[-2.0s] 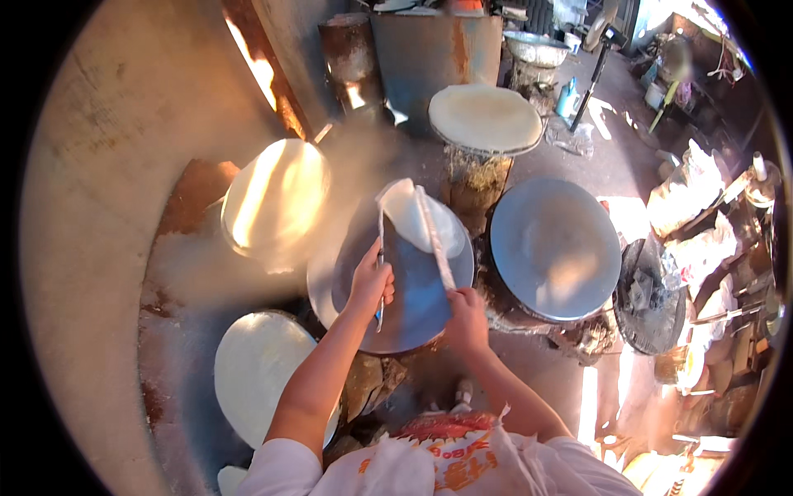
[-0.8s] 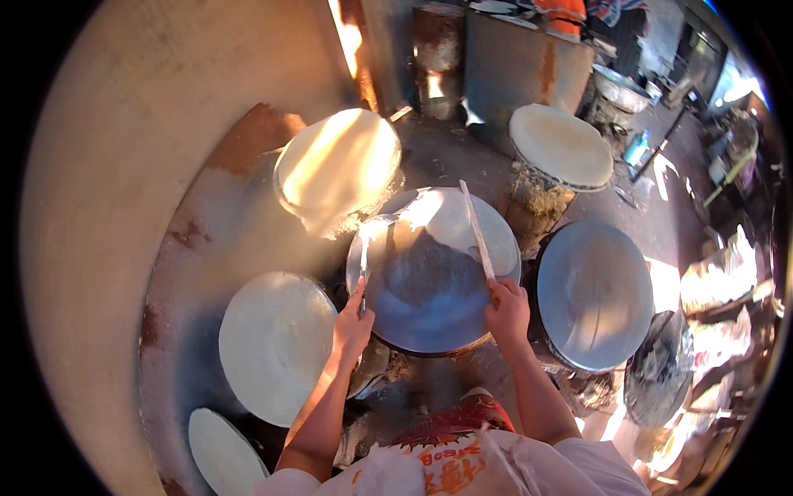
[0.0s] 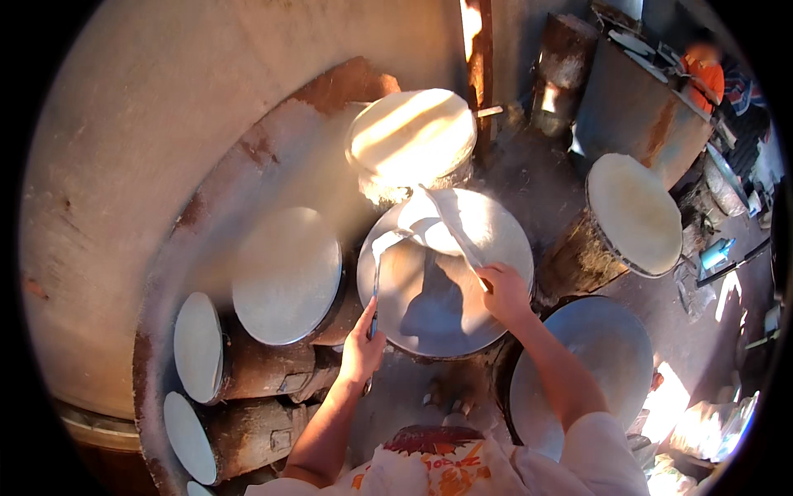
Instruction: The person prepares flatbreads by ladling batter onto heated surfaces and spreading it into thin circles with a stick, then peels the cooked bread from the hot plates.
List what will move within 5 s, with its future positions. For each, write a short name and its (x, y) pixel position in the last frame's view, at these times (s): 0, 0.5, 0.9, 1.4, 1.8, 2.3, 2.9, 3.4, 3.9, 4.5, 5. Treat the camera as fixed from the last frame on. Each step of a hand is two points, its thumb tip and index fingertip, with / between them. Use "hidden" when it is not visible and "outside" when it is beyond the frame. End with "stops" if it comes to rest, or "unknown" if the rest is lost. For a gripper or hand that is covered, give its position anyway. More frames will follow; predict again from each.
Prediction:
metal ladle: (375, 288) (369, 308) (354, 337) (333, 327) (360, 333) (268, 308) (267, 321) (338, 309) (413, 305) (396, 286) (408, 318)
long flat spreading stick: (456, 236) (431, 247) (415, 260) (474, 232) (449, 295) (380, 312) (411, 339) (449, 333) (481, 305) (504, 301) (463, 338)
left hand: (379, 337)/(374, 303) (371, 369)/(365, 335) (354, 397)/(347, 362) (339, 381)/(331, 346) (354, 393)/(352, 356) (269, 361)/(270, 310) (266, 368)/(268, 323) (333, 367)/(339, 316) (398, 364)/(406, 312) (394, 295)/(382, 306) (421, 322)/(415, 333)
right hand: (494, 291)/(483, 274) (484, 283)/(469, 274) (483, 278)/(465, 271) (522, 286)/(512, 272) (514, 339)/(499, 328) (367, 333)/(378, 325) (396, 391)/(408, 379) (458, 381)/(462, 368) (495, 350)/(499, 327) (512, 354)/(514, 337) (466, 373)/(469, 360)

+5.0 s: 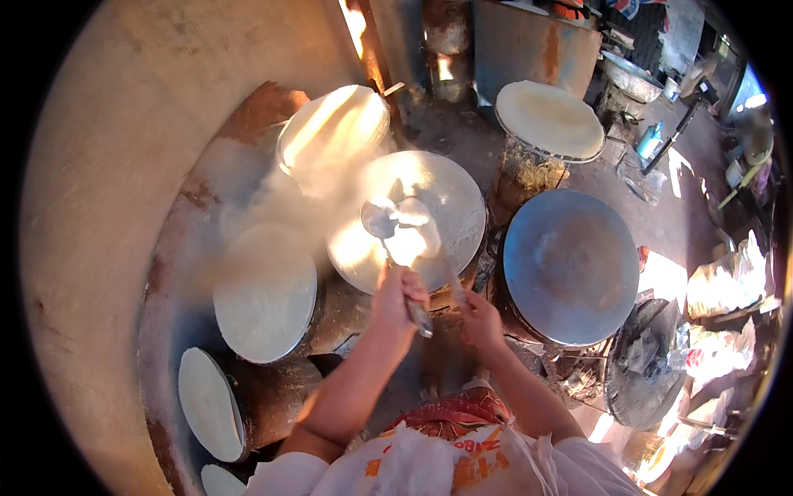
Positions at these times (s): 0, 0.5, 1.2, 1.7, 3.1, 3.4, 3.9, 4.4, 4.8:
metal ladle: (393, 260) (378, 277) (633, 299) (602, 278) (541, 244) (531, 273) (524, 308) (537, 328) (528, 356)
long flat spreading stick: (450, 275) (422, 251) (626, 306) (619, 289) (597, 242) (610, 249) (604, 226) (559, 251) (570, 281)
left hand: (406, 260)/(404, 270) (372, 299)/(369, 332) (624, 310)/(618, 319) (598, 309)/(599, 275) (548, 284)/(533, 251) (547, 315)/(526, 284) (543, 342)/(521, 312) (542, 377)/(528, 348) (530, 406)/(519, 376)
right hand: (467, 305)/(464, 294) (470, 284)/(463, 272) (614, 354)/(620, 337) (595, 349)/(607, 334) (600, 306)/(598, 290) (616, 289)/(611, 275) (618, 273)/(613, 264) (602, 273)/(594, 267) (615, 291)/(605, 283)

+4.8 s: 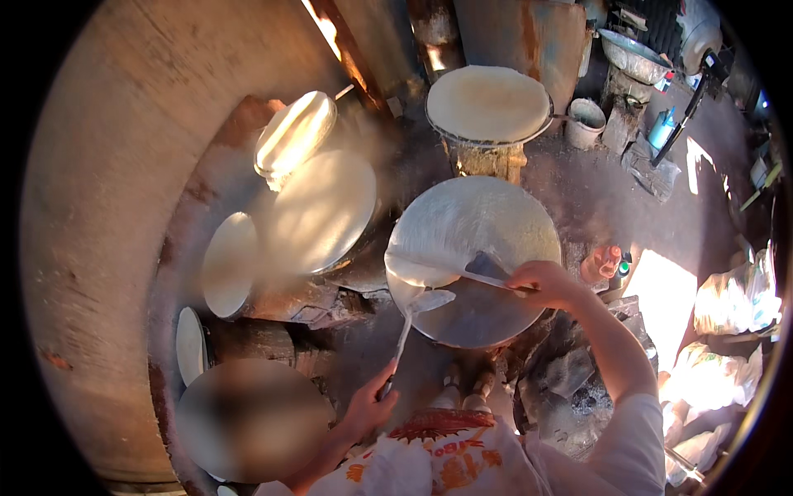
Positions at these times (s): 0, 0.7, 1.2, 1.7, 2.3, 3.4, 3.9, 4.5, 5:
metal ladle: (401, 341) (327, 312) (286, 299) (300, 306) (384, 313) (483, 300) (438, 277) (440, 319) (319, 348)
long flat spreading stick: (461, 273) (478, 320) (416, 292) (411, 307) (492, 358) (533, 266) (519, 287) (463, 270) (458, 337)
left hand: (394, 390)/(389, 357) (335, 362)/(334, 319) (285, 339)/(292, 298) (297, 349)/(302, 306) (385, 357)/(386, 309) (478, 322)/(486, 278) (440, 295)/(443, 269) (428, 331)/(415, 349) (318, 374)/(311, 397)
right hand: (525, 291)/(510, 280) (496, 359)/(493, 347) (396, 330)/(407, 324) (407, 360)/(415, 352) (500, 367)/(499, 357) (560, 330)/(560, 312) (546, 344)/(544, 328) (489, 344)/(493, 326) (506, 391)/(502, 382)

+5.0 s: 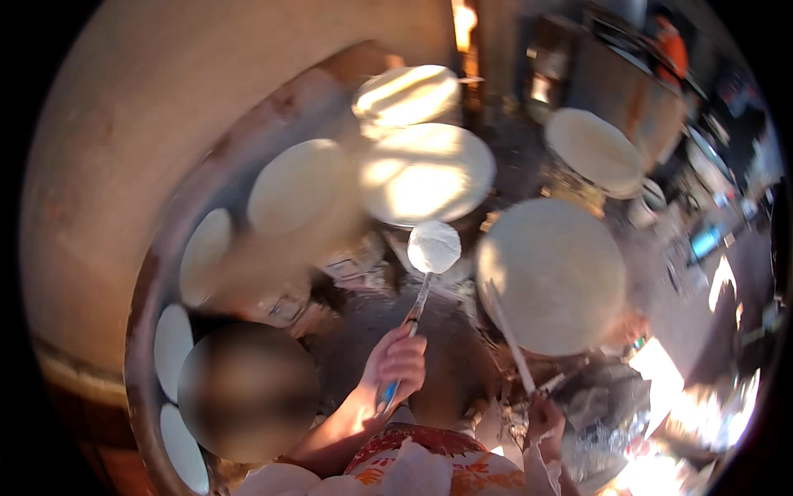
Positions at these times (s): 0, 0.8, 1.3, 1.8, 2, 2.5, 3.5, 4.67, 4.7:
metal ladle: (420, 301) (156, 346) (140, 334) (150, 281) (159, 252) (159, 229) (203, 237) (178, 278) (177, 277)
long flat spreading stick: (512, 341) (210, 289) (160, 223) (263, 38) (413, 1) (508, 90) (232, 236) (217, 233) (216, 232)
thin round flatbread: (206, 257) (171, 250) (162, 242) (239, 113) (344, 57) (440, 112) (410, 96) stops
left hand: (404, 329)/(388, 352) (158, 361)/(157, 373) (140, 347)/(138, 354) (143, 296)/(141, 305) (150, 268)/(148, 271) (153, 237)/(151, 242) (203, 243)/(208, 237) (183, 292)/(180, 281) (183, 293)/(180, 282)
right hand: (536, 405)/(537, 395) (233, 261)/(227, 259) (191, 219)/(193, 209) (259, 74)/(269, 64) (386, 40)/(400, 37) (478, 107)/(490, 116) (252, 273)/(243, 256) (233, 262)/(228, 253) (231, 263)/(226, 255)

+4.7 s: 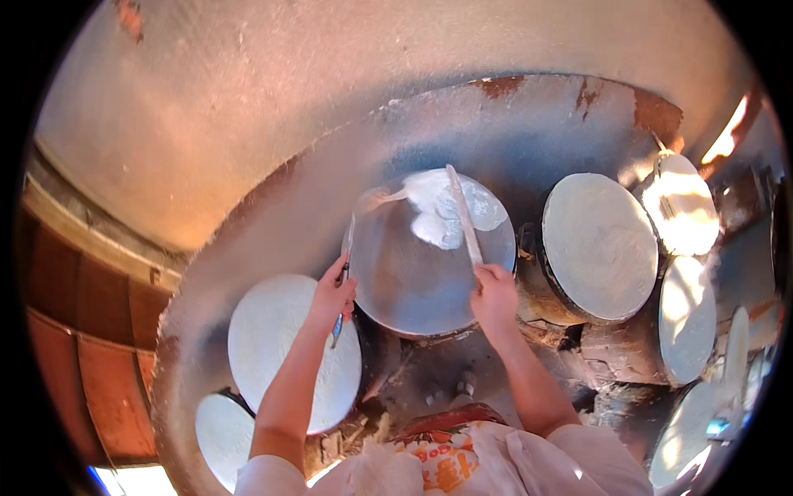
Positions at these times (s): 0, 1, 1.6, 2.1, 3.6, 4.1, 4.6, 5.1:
metal ladle: (348, 248) (390, 299) (418, 323) (436, 364) hidden hidden (88, 397) (446, 177)
long flat spreading stick: (466, 223) (447, 193) (394, 254) (440, 273) (453, 355) (470, 339) (445, 353) (505, 297)
left hand: (356, 285)/(348, 256) (402, 330)/(367, 312) (450, 377)/(417, 359) (470, 415)/(436, 396) outside outside/(227, 456) (281, 260)/(241, 197) (356, 277)/(291, 191)
right hand: (474, 289)/(470, 272) (486, 223)/(474, 218) (463, 249)/(450, 251) (497, 239)/(484, 240) (459, 392)/(461, 376) (491, 377)/(491, 361) (487, 386)/(479, 375) (529, 330)/(521, 317)

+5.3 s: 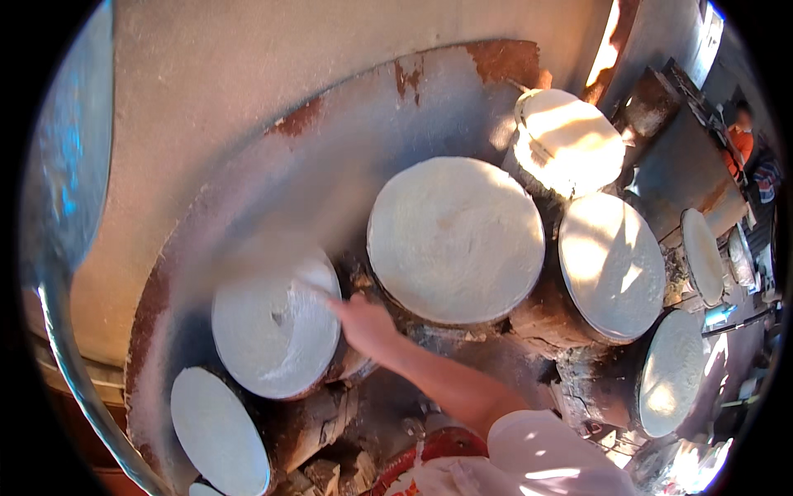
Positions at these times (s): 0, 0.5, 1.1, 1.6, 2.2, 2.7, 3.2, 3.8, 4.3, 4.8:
metal ladle: (59, 322) (198, 366) (248, 391) outside outside outside outside outside outside hidden
long flat spreading stick: (320, 295) (336, 291) (334, 339) (327, 350) outside (240, 478) (196, 456) outside outside (105, 432)
thin round flatbread: (204, 490) (204, 490) (204, 490) (204, 490) (204, 490) outside outside outside outside outside
left hand: (166, 464)/(132, 401) (238, 377)/(231, 359) (278, 369)/(275, 368) (267, 493)/outside outside outside outside outside outside unknown
right hand: (352, 320)/(340, 306) (387, 328)/(372, 315) (389, 370)/(382, 358) (374, 348)/(362, 335) outside (276, 479)/(265, 472) (201, 441)/(197, 439) (191, 495)/(188, 488) outside (213, 490)/(213, 481)

